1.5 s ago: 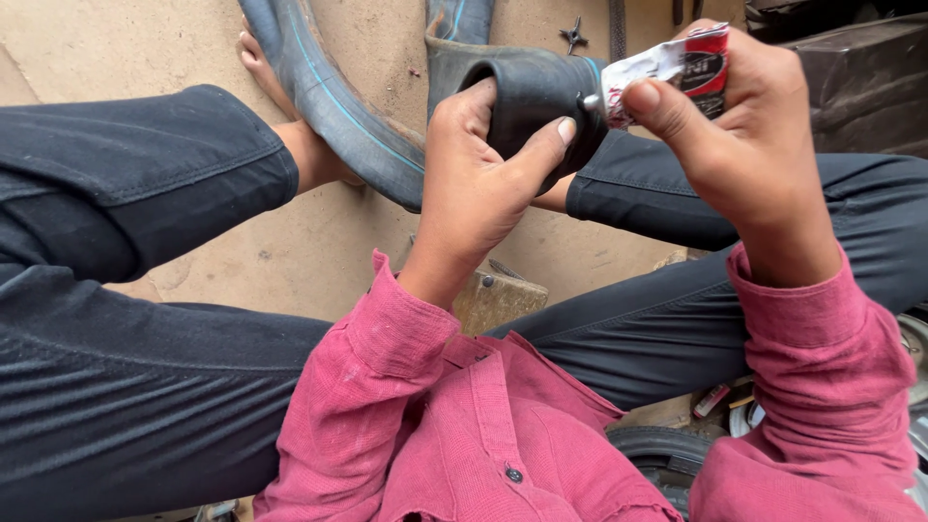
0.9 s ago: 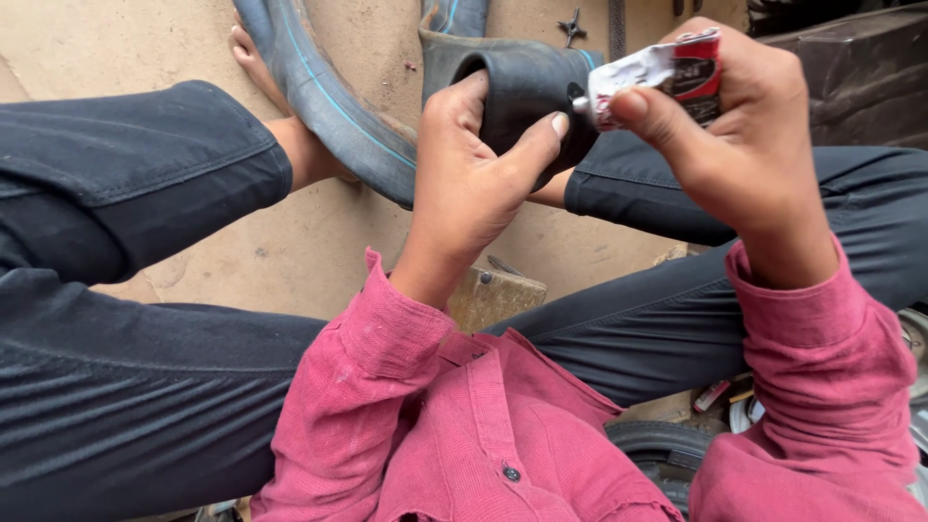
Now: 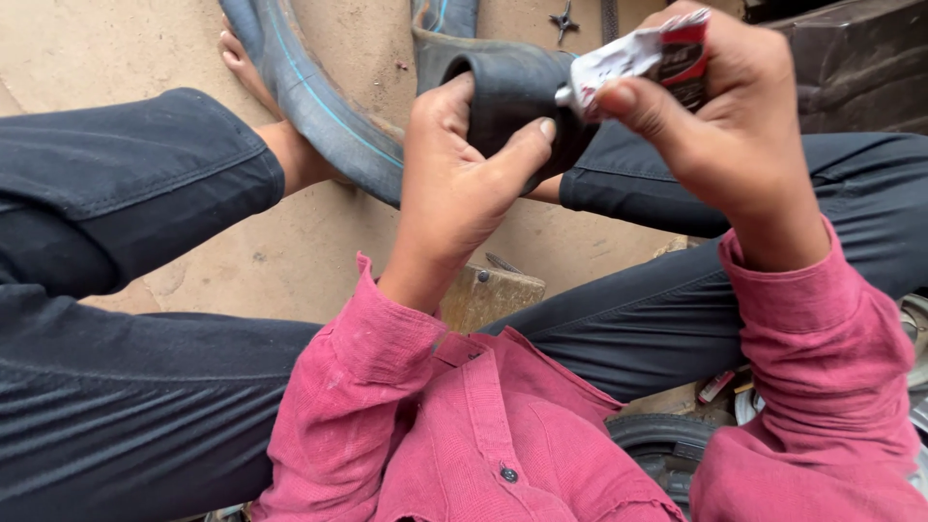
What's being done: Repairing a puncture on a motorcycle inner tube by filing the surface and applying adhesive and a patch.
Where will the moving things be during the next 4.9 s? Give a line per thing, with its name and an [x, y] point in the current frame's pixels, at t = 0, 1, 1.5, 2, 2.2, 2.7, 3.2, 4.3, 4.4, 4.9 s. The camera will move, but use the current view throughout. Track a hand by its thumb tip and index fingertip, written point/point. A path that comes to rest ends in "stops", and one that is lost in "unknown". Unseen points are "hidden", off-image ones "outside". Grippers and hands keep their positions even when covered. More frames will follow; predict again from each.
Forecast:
black rubber inner tube with blue stripe: [510, 83] [508, 83] [512, 88] [515, 97] [511, 96] [510, 97] [508, 93] [502, 83] [501, 82] [490, 98]
crumpled silver and red adhesive tube: [635, 67] [626, 85] [630, 72] [639, 92] [623, 117] [627, 88] [640, 89] [687, 64] [686, 58] [609, 127]
left hand: [550, 126]/[556, 93] [543, 123]/[547, 89] [551, 134]/[554, 104] [548, 137]/[553, 108] [545, 139]/[552, 116] [544, 141]/[551, 113] [538, 140]/[543, 111] [544, 129]/[542, 88] [547, 128]/[542, 86] [554, 163]/[524, 104]
right hand: [610, 84]/[630, 74] [600, 120]/[652, 104] [597, 99]/[638, 85] [608, 130]/[634, 101] [593, 142]/[623, 112] [597, 112]/[616, 88] [606, 122]/[630, 87] [715, 88]/[695, 72] [709, 95]/[682, 87] [576, 173]/[577, 140]

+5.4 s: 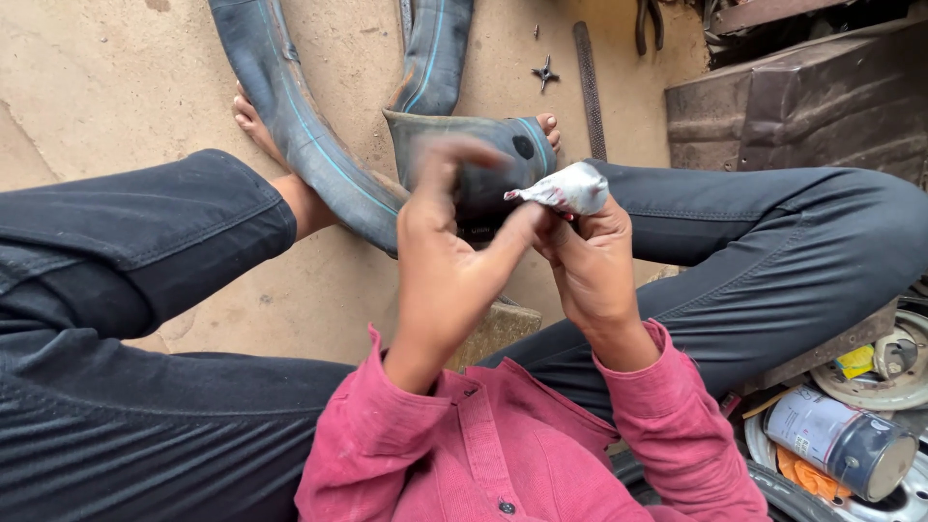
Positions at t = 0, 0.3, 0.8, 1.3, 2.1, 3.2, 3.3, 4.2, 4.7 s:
black rubber inner tube with blue stripe: [476, 139] [472, 140] [477, 147] [477, 148] [486, 152] [483, 155] [482, 156] [498, 164] [503, 160]
crumpled silver and red adhesive tube: [566, 191] [528, 185] [541, 194] [541, 196] [542, 207] [546, 227] [542, 228] [565, 235] [563, 228]
small black screw cap: hidden hidden hidden [592, 174] hidden [587, 227] [582, 232] [600, 229] hidden
left hand: [518, 200]/[456, 147] [513, 200]/[513, 183] [515, 213]/[523, 184] [526, 221]/[519, 192] [524, 225]/[527, 195] [530, 254]/[527, 223] [527, 252]/[528, 224] [547, 259]/[545, 229] [545, 251]/[551, 218]
right hand: [541, 218]/[545, 203] [543, 243]/[548, 202] [637, 166]/[634, 142] [602, 193]/[613, 166] [572, 185]/[611, 191] [589, 227]/[588, 204] [576, 214]/[598, 215] [600, 253]/[602, 213] [581, 202]/[601, 225]

